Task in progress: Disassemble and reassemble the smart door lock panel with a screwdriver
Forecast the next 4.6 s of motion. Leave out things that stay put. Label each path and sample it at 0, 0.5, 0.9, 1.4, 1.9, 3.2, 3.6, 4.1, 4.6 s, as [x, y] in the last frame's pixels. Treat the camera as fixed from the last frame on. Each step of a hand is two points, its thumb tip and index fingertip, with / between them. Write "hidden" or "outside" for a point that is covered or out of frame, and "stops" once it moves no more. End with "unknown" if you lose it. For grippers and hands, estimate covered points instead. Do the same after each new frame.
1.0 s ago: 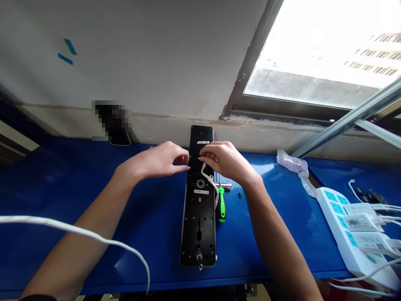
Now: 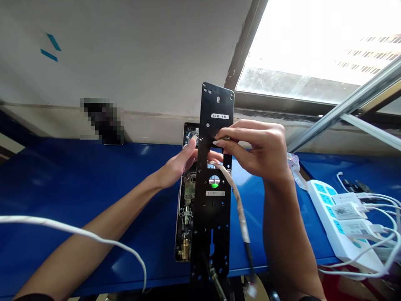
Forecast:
long black cover plate: [214, 188] [252, 219] [276, 228] [262, 201] [255, 200] [254, 186] [242, 170] stops
white wrapped connector cable: [239, 201] [210, 169] [224, 181] [208, 201] [208, 201] [208, 201] [211, 189] [211, 187] [224, 178]
left hand: [198, 137]/[217, 166] [209, 153]/[195, 160] [234, 165]/[218, 168] [238, 187]/[226, 189] [235, 185]/[231, 182] [238, 178]/[235, 179] [200, 164]/[198, 168] [190, 158]/[187, 164] [191, 153]/[191, 155]
right hand: [220, 142]/[215, 145] [246, 162]/[239, 162] [266, 179]/[258, 176] [249, 167]/[248, 169] [243, 171]/[239, 165] [240, 154]/[241, 150] [206, 155]/[198, 150] [202, 160]/[197, 154] [199, 139]/[201, 145]

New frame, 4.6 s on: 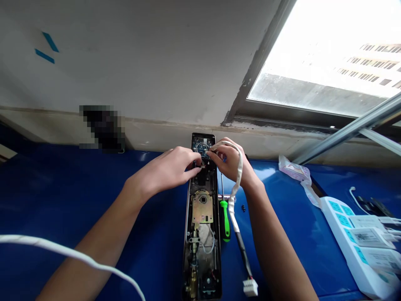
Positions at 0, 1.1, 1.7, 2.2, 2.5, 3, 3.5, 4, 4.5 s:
white wrapped connector cable: [234, 194] [211, 191] [215, 192] [211, 193] [212, 191] [254, 204] [261, 213] [271, 207] [262, 206]
left hand: [200, 169]/[200, 170] [202, 169]/[194, 172] [202, 168]/[193, 171] [202, 167]/[192, 171] [201, 167]/[196, 168] [219, 162]/[224, 160] [237, 174]/[240, 166] [248, 210]/[249, 200] [244, 213]/[241, 206]
right hand: [209, 153]/[210, 159] [211, 153]/[208, 159] [211, 152]/[209, 158] [211, 152]/[208, 157] [210, 153]/[209, 158] [212, 164]/[212, 158] [264, 205]/[252, 187] [251, 185]/[251, 181] [244, 187]/[245, 181]

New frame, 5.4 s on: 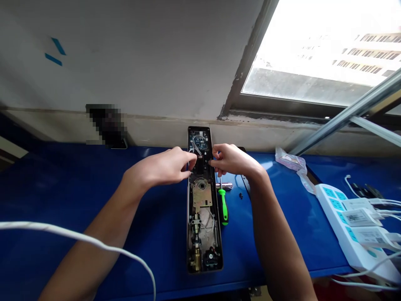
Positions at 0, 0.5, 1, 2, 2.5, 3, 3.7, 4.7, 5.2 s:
square metal plate: [202, 192] [202, 192] [201, 193] [201, 194] [203, 194] [231, 188] [235, 182] [235, 185] [237, 188]
left hand: [190, 175]/[188, 175] [188, 174]/[186, 177] [196, 187]/[198, 189] [201, 190]/[196, 186] [204, 190]/[200, 188] [234, 183]/[224, 182] [240, 177]/[235, 173] [239, 183]/[236, 178] [235, 190]/[237, 187]
right hand: [213, 165]/[217, 161] [214, 166]/[216, 159] [222, 175]/[225, 173] [218, 180]/[224, 183] [217, 180]/[223, 184] [253, 163]/[262, 172] [255, 170]/[259, 175] [254, 177]/[255, 180] [253, 178]/[253, 181]

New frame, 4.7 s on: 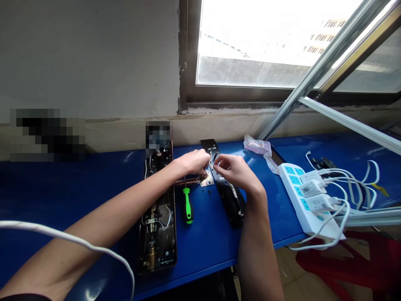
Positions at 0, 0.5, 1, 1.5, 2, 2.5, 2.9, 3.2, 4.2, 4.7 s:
small round metal hub: hidden hidden hidden hidden [156, 185] [156, 185] [157, 184] hidden hidden [206, 175]
left hand: [205, 176]/[203, 172] [200, 183]/[202, 180] [204, 187]/[206, 183] [198, 181]/[194, 184] [152, 181]/[155, 186] [154, 186]/[155, 189] [158, 188]/[153, 189] [168, 183]/[163, 185] [207, 178]/[203, 178] [206, 178]/[204, 176]
right hand: [214, 168]/[216, 171] [213, 169]/[215, 171] [213, 169]/[215, 172] [208, 169]/[210, 172] [179, 173]/[180, 176] [178, 174]/[179, 176] [179, 174]/[178, 176] [190, 166]/[191, 167] [216, 163]/[215, 164] [215, 163]/[215, 164]

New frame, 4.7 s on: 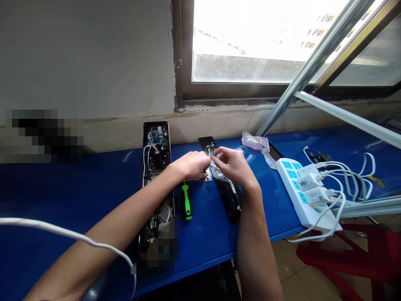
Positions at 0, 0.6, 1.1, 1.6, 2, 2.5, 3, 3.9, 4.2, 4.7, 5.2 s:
smart lock body: [157, 192] [157, 192] [157, 192] [157, 192] [157, 192] [157, 191] [157, 191] [138, 193] [127, 197] stops
green and black screwdriver: [185, 193] [185, 193] [185, 193] [185, 193] [185, 193] [185, 193] [185, 193] [189, 170] [156, 176] [107, 176] [113, 174]
left hand: [204, 175]/[203, 173] [204, 183]/[201, 171] [205, 184]/[203, 173] [198, 180]/[198, 170] [158, 181]/[161, 178] [142, 193]/[144, 193] [142, 191]/[144, 193] [132, 192]/[140, 188] [125, 188]/[135, 185] [124, 197]/[143, 194] [127, 197]/[142, 197]
right hand: [213, 159]/[213, 161] [213, 159]/[213, 161] [212, 159]/[212, 161] [208, 160]/[209, 163] [178, 173]/[177, 175] [182, 187]/[190, 189] [182, 190]/[181, 188] [185, 176]/[193, 169] [154, 190]/[154, 172] [99, 180]/[97, 166] [105, 175]/[104, 162]

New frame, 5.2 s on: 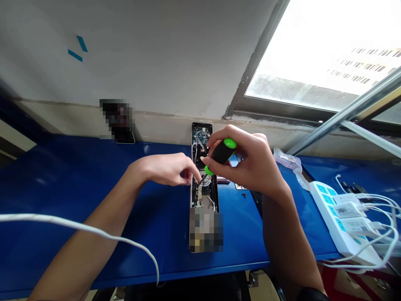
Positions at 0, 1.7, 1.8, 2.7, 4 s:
green and black screwdriver: [215, 161] [210, 181] [218, 171] [223, 169] [218, 172]
right hand: [208, 161]/[210, 151] [214, 186]/[198, 178] [214, 177]/[208, 171] [215, 177]/[209, 162] [220, 175]/[204, 154]

